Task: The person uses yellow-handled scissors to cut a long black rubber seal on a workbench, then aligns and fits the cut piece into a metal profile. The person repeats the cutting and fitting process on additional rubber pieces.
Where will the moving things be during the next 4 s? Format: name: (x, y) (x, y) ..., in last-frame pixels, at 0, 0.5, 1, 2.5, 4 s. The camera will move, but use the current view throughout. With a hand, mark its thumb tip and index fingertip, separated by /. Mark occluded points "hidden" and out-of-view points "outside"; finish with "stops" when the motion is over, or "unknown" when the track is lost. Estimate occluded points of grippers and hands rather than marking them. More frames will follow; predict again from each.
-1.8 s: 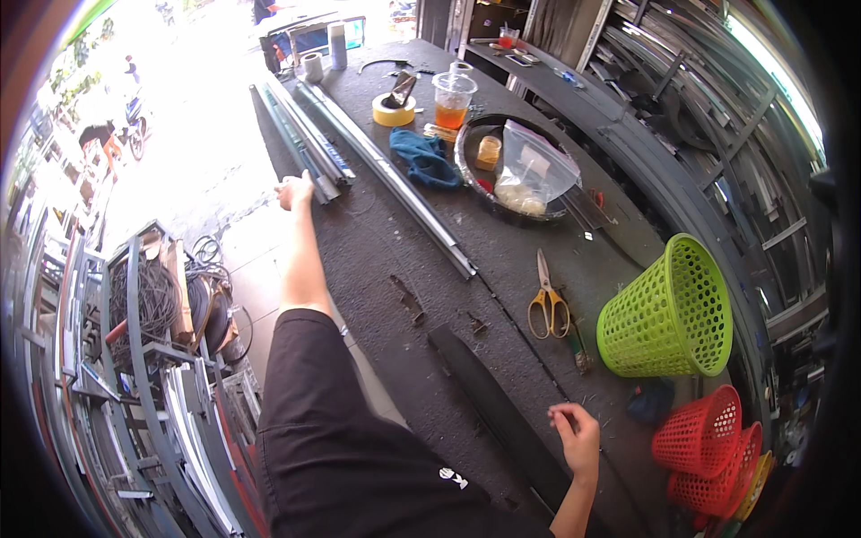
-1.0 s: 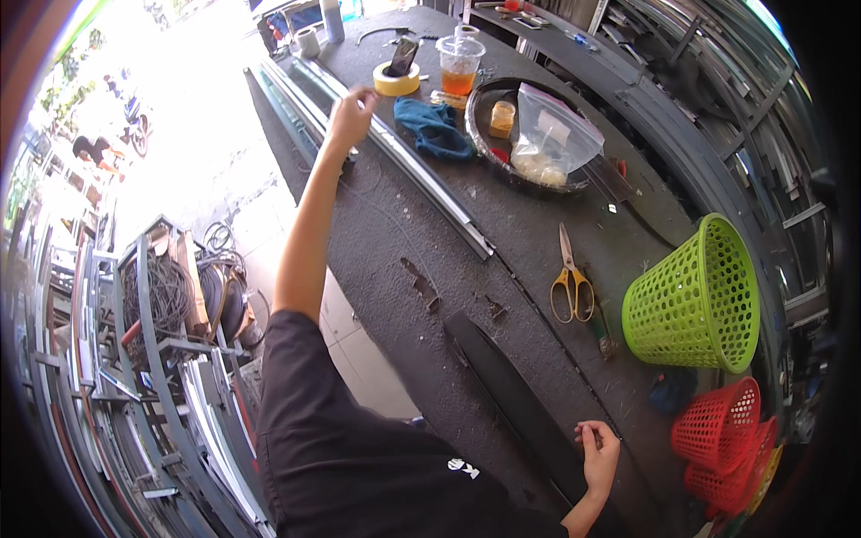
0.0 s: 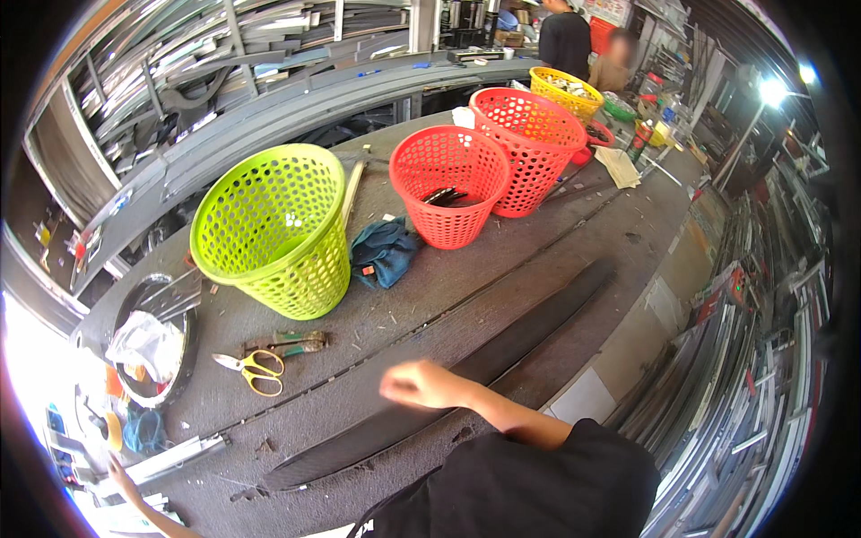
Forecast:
metal profile with blue label: (143, 526) (144, 532) outside (325, 490) (653, 261)
left hand: (98, 440)/(95, 426) (201, 426)/(186, 416) (169, 481)/(156, 474) outside/(206, 518) (623, 306)/(612, 291)
right hand: (389, 395)/(387, 389) (381, 389)/(386, 387) (377, 384)/(380, 382) (463, 446)/(451, 401) (679, 217)/(676, 220)

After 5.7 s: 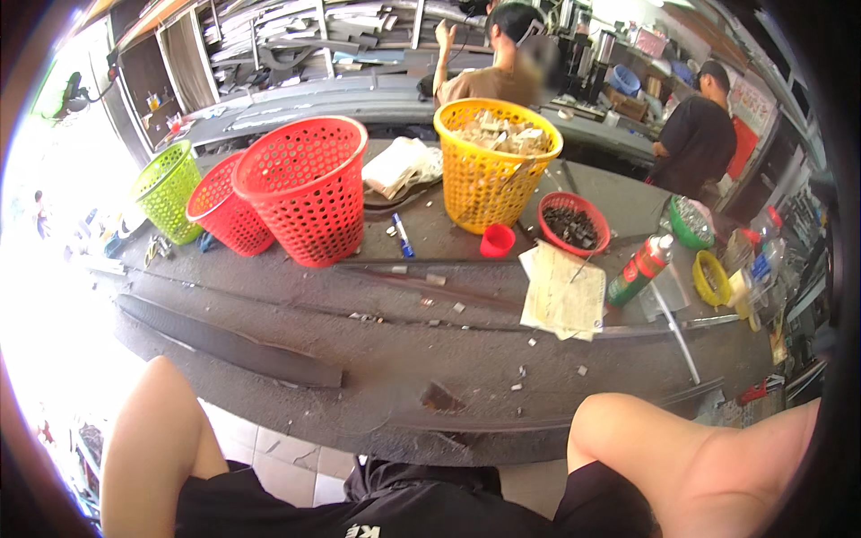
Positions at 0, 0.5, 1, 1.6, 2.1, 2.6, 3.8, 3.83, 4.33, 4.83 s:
long black pleated strip: (215, 342) (215, 342) (215, 342) (215, 342) (238, 350) (242, 357) (240, 354) stops
metal profile with blue label: (565, 430) (565, 430) (565, 430) (565, 430) (565, 430) (565, 430) (571, 435) (572, 434) (515, 403) (516, 408)

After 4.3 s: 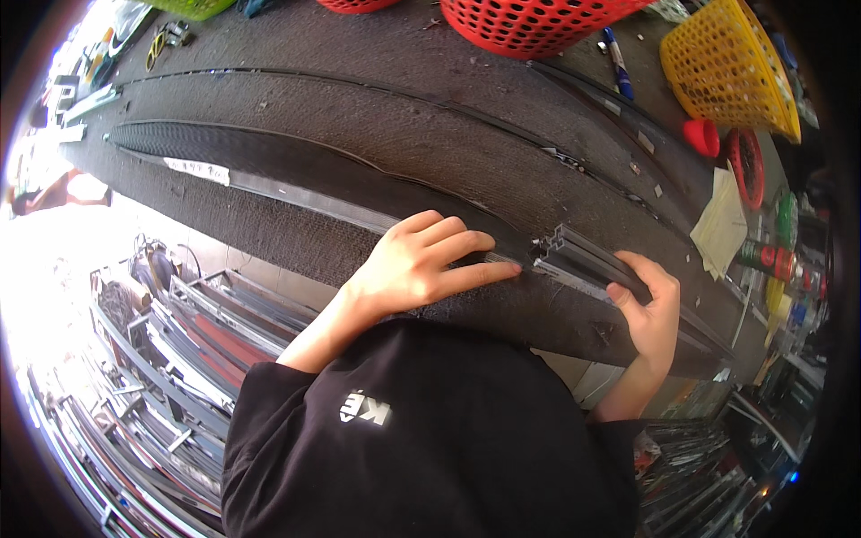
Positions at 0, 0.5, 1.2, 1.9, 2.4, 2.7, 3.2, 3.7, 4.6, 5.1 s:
long black pleated strip: (316, 172) (304, 169) (307, 174) (308, 176) (308, 176) (310, 180) (310, 177) (297, 176) (214, 135) (170, 135)
metal profile with blue label: (646, 307) (642, 310) (640, 315) (639, 316) (636, 323) (633, 321) (626, 322) (600, 313) (469, 239) (357, 206)
left hand: (468, 271)/(518, 263) (469, 275)/(518, 264) (477, 287)/(510, 272) (464, 299)/(500, 295) (481, 303)/(501, 277) (480, 299)/(502, 279) (450, 276)/(460, 241) (377, 250)/(378, 194) (159, 156)/(156, 138) (136, 159)/(135, 141)
right hand: (605, 285)/(618, 255) (594, 297)/(604, 267) (584, 314)/(600, 286) (583, 328)/(601, 286) (578, 333)/(591, 295) (575, 328)/(589, 297) (559, 311)/(572, 284) (522, 296)/(528, 271) (284, 203)/(282, 173) (206, 176)/(203, 150)

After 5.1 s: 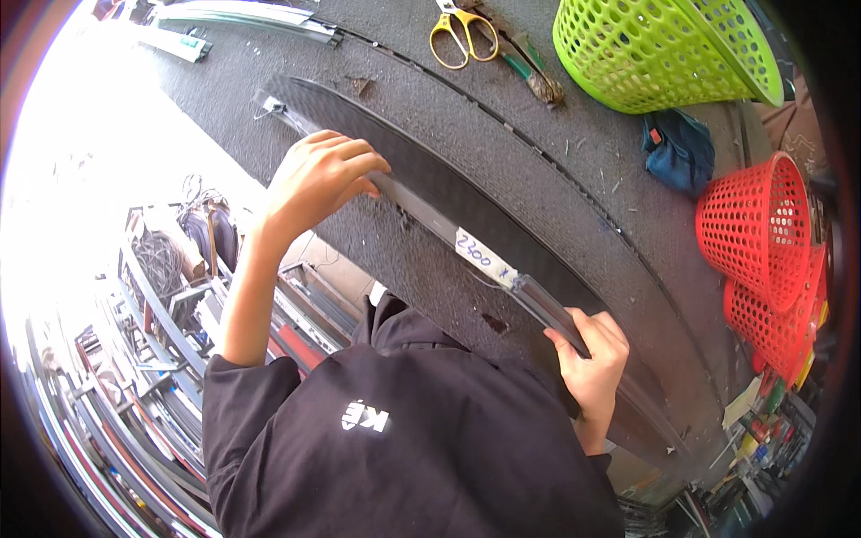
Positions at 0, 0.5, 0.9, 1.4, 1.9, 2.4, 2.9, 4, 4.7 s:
long black pleated strip: (518, 249) (458, 203) (464, 206) (468, 209) (462, 204) (460, 212) (361, 147) (361, 147) (361, 157)
metal profile with blue label: (612, 370) (608, 373) (623, 395) (566, 341) (540, 326) (460, 272) (403, 226) (360, 214) (332, 194)
left hand: (372, 195)/(380, 166) (371, 206)/(385, 180) (374, 192)/(392, 169) (368, 193)/(390, 172) (435, 208)/(477, 205) (447, 203)/(481, 221) (253, 57)/(258, 56) (315, 66)/(327, 52) (333, 129)/(378, 119)
right hand: (552, 332)/(571, 313) (568, 367)/(578, 341) (588, 384)/(599, 362) (495, 295)/(513, 276) (466, 280)/(476, 252) (366, 209)/(363, 170) (323, 174)/(321, 143) (323, 171)/(324, 142) (288, 152)/(281, 121)

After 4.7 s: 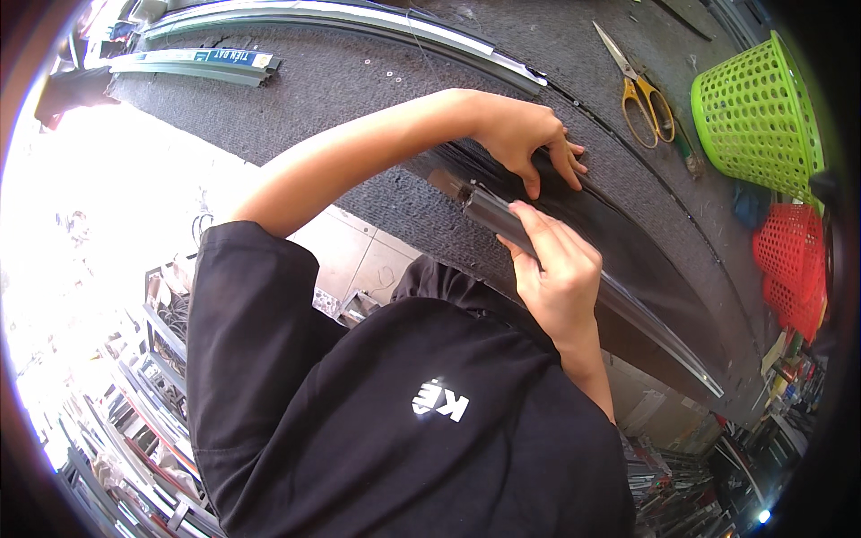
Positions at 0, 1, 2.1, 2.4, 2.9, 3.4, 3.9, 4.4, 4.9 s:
long black pleated strip: (626, 256) (610, 260) (615, 288) (599, 258) (589, 198) (615, 217) stops
metal profile with blue label: (612, 296) (566, 302) (581, 307) (584, 280) (588, 233) (612, 257) stops
left hand: (529, 195)/(579, 189) (522, 219)/(571, 185) (593, 338)/(648, 270) (597, 311)/(632, 259) (629, 270)/(647, 207) (419, 48)/(407, 77) (97, 438)/(93, 429) (236, 322)/(245, 319) (260, 172)/(265, 169)
right hand: (510, 235)/(517, 203) (627, 295)/(642, 284) (679, 363)/(721, 335) (680, 355)/(712, 320) (692, 353)/(730, 301) (662, 276)/(685, 245) (635, 231)/(647, 212) (625, 188)/(626, 175) (660, 297)/(673, 286)

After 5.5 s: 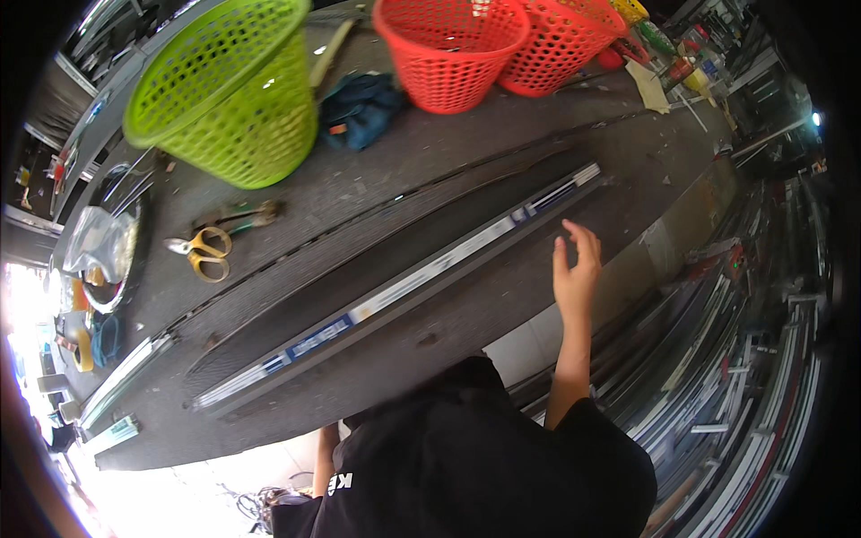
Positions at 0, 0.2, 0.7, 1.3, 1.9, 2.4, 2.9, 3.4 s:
left hand: (311, 408)/(315, 407) (331, 403)/(335, 402) (354, 422)/(358, 419) (218, 436)/(203, 440) (186, 392)/(183, 396) (193, 410)/(189, 414) (170, 408)/(167, 404) (136, 407)/(133, 397)
right hand: (561, 241)/(565, 224) (607, 188)/(611, 178) (631, 169)/(635, 167) (535, 185)/(532, 145) (481, 260)/(463, 205) (492, 275)/(462, 193) (189, 329)/(178, 311) (149, 333)/(140, 325)

